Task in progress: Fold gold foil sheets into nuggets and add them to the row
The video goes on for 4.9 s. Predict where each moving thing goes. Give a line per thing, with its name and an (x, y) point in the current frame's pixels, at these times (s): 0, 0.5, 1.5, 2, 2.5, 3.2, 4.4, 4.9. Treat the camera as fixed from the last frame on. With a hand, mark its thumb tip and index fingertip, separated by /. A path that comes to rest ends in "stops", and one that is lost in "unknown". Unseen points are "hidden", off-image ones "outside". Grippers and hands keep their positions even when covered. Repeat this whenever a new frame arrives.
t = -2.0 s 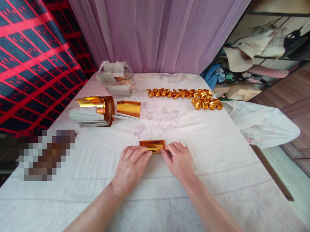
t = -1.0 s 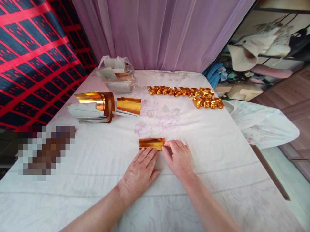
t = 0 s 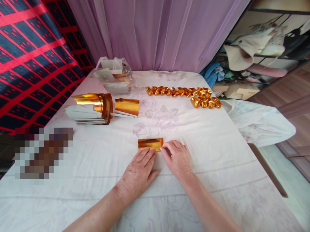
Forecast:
left hand: (158, 170)/(157, 155) (157, 170)/(158, 154) (157, 169)/(158, 154) (156, 169)/(159, 153) (154, 167)/(155, 153) (141, 168)/(142, 154) (142, 165)/(144, 152) (142, 164)/(144, 152)
right hand: (163, 147)/(163, 149) (160, 147)/(163, 148) (168, 147)/(161, 145) (161, 159)/(156, 150) (160, 159)/(156, 149) (159, 159)/(156, 150) (157, 162)/(154, 150) (157, 161)/(155, 147)

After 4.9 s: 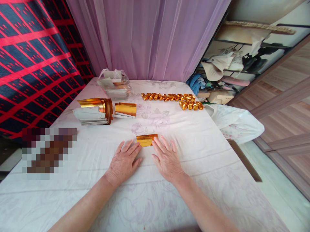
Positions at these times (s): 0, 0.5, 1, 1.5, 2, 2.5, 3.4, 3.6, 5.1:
gold foil sheet with white backing: (147, 140) (146, 140) (147, 140) (148, 141) (148, 142) (148, 146) (151, 148) (151, 147) (149, 143)
left hand: (140, 158)/(142, 148) (138, 156)/(141, 147) (137, 156)/(141, 147) (133, 152)/(134, 149) (137, 146)/(138, 145) (137, 146)/(138, 146) (146, 157)/(148, 150) (148, 161)/(148, 149) (143, 153)/(145, 149)
right hand: (153, 154)/(151, 143) (155, 156)/(153, 146) (158, 151)/(155, 142) (161, 145)/(157, 141) (161, 145)/(157, 144) (162, 145)/(160, 145) (160, 144)/(158, 139) (160, 144)/(159, 137) (158, 150)/(157, 151)

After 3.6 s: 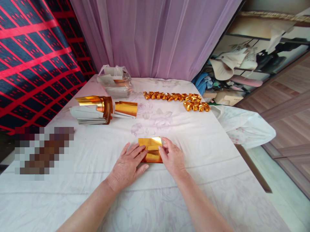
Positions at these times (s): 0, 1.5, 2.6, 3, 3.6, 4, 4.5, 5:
left hand: (147, 165)/(148, 152) (143, 157)/(145, 151) (153, 172)/(154, 158) (153, 172)/(154, 156) stops
right hand: (161, 147)/(160, 140) (159, 154)/(157, 155) (161, 149)/(162, 153) (160, 149)/(162, 153) (160, 149)/(161, 146) (160, 149)/(161, 149) stops

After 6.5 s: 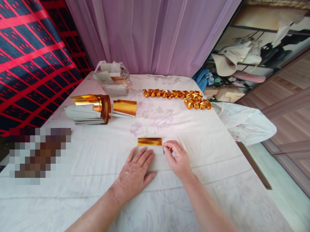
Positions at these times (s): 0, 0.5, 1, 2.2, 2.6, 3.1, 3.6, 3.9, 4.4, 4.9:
left hand: (154, 173)/(154, 155) (152, 173)/(153, 155) (141, 168)/(143, 154) (151, 167)/(150, 156) (149, 166)/(146, 156) (142, 164)/(140, 157) (141, 164)/(139, 157) (139, 162)/(138, 157) (139, 161)/(138, 158) (153, 165)/(152, 155)
right hand: (166, 147)/(162, 146) (158, 151)/(154, 151) (154, 153)/(154, 150) (154, 152)/(153, 150) (154, 152)/(153, 150) (154, 152)/(154, 150) (144, 151)/(152, 149) (150, 152)/(154, 150) (160, 152)/(162, 153) (159, 151)/(161, 152)

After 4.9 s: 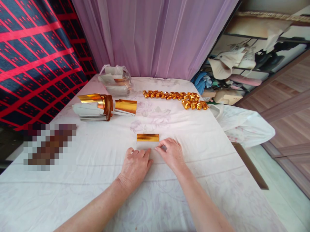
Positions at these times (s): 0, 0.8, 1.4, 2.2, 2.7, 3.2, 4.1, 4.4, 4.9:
left hand: (150, 159)/(149, 150) (145, 157)/(146, 148) (150, 162)/(149, 147) (149, 162)/(148, 146) (140, 152)/(141, 139) (139, 152)/(142, 142) (142, 155)/(141, 151) (138, 149)/(140, 147) (135, 146)/(137, 149)
right hand: (156, 147)/(159, 148) (158, 147)/(159, 148) (155, 147)/(154, 149) (160, 146)/(159, 142) (161, 147)/(159, 142) (164, 143)/(160, 143) (163, 143)/(161, 144) (164, 142)/(163, 144) (163, 144)/(159, 144)

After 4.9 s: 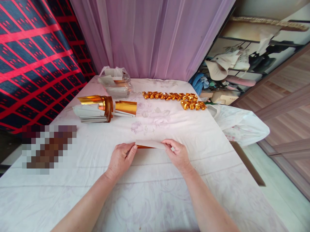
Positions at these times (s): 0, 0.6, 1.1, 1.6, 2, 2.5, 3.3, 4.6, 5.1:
gold foil sheet with white backing: (150, 144) (145, 150) (144, 150) (144, 155) (146, 160) (147, 159) (148, 154) (150, 148) (153, 148)
left hand: (136, 147)/(138, 150) (135, 146)/(136, 146) (133, 147)/(134, 140) (133, 148)/(139, 140) (137, 151)/(143, 140) (139, 154)/(138, 134) (147, 157)/(145, 139) (137, 147)/(132, 134) (154, 169)/(153, 149)
right hand: (164, 144)/(160, 144) (161, 147)/(155, 148) (164, 145)/(159, 145) (157, 148)/(152, 143) (151, 154)/(150, 139) (152, 154)/(145, 143) (156, 150)/(154, 151) (161, 145)/(161, 148) (164, 146)/(164, 148)

